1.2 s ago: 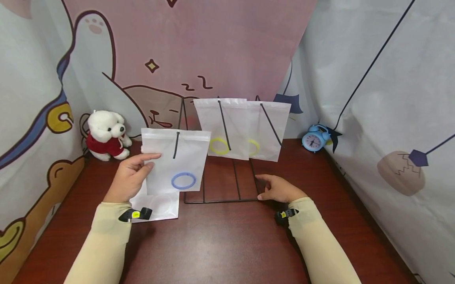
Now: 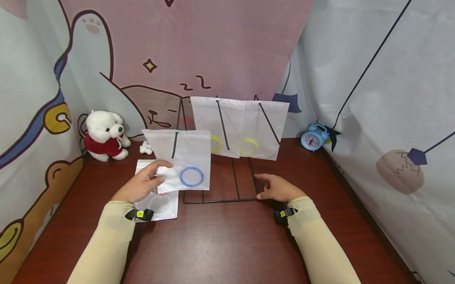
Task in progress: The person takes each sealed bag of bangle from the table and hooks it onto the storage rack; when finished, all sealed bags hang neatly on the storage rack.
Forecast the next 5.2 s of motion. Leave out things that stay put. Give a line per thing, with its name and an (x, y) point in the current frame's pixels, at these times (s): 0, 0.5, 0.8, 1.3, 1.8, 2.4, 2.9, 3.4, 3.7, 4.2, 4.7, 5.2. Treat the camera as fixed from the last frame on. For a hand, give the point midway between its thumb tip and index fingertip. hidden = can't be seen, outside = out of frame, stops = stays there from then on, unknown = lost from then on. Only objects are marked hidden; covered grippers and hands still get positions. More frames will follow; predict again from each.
sealed bag with blue bangle: (181, 160) (183, 160) (182, 158) (180, 149) (178, 139) (176, 135) (178, 131) stops
sealed bag with white bangle: (158, 201) (158, 201) (158, 201) (158, 201) (158, 201) (158, 201) (158, 201) (158, 201) (158, 201) (158, 201) (155, 191) (156, 191)
left hand: (173, 174) (170, 171) (170, 170) (167, 165) (166, 162) (166, 161) (161, 164) (144, 167) (138, 171) (140, 186) (147, 190) (149, 190)

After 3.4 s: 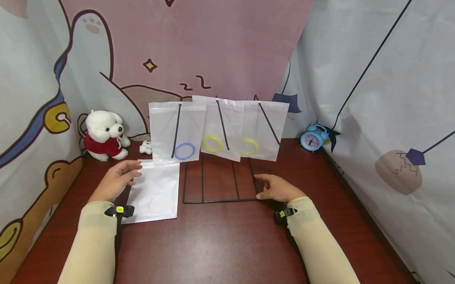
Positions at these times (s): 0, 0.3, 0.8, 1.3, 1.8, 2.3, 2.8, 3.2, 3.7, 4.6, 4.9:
sealed bag with white bangle: (154, 191) (154, 191) (154, 191) (156, 191) (156, 191) (156, 188) (146, 177) (137, 170) (121, 162) (120, 161) (128, 166)
left hand: (144, 167) (138, 171) (140, 186) (147, 190) (148, 190) (151, 183) (136, 172) (125, 166) (108, 160) (106, 160) (114, 162)

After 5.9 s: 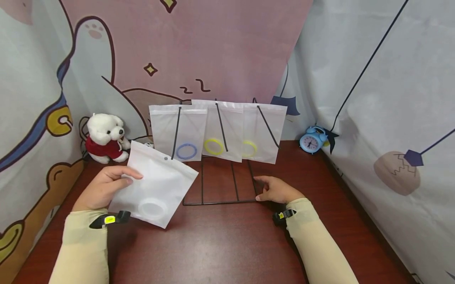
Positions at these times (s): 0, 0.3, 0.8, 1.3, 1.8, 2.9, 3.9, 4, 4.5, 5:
sealed bag with white bangle: (154, 184) (156, 188) (158, 183) (161, 182) (167, 170) (179, 163) (181, 164) (181, 163) (179, 149) (178, 141)
left hand: (141, 179) (142, 182) (144, 180) (149, 178) (156, 168) (167, 171) (175, 179) (174, 177) (169, 170) (165, 167)

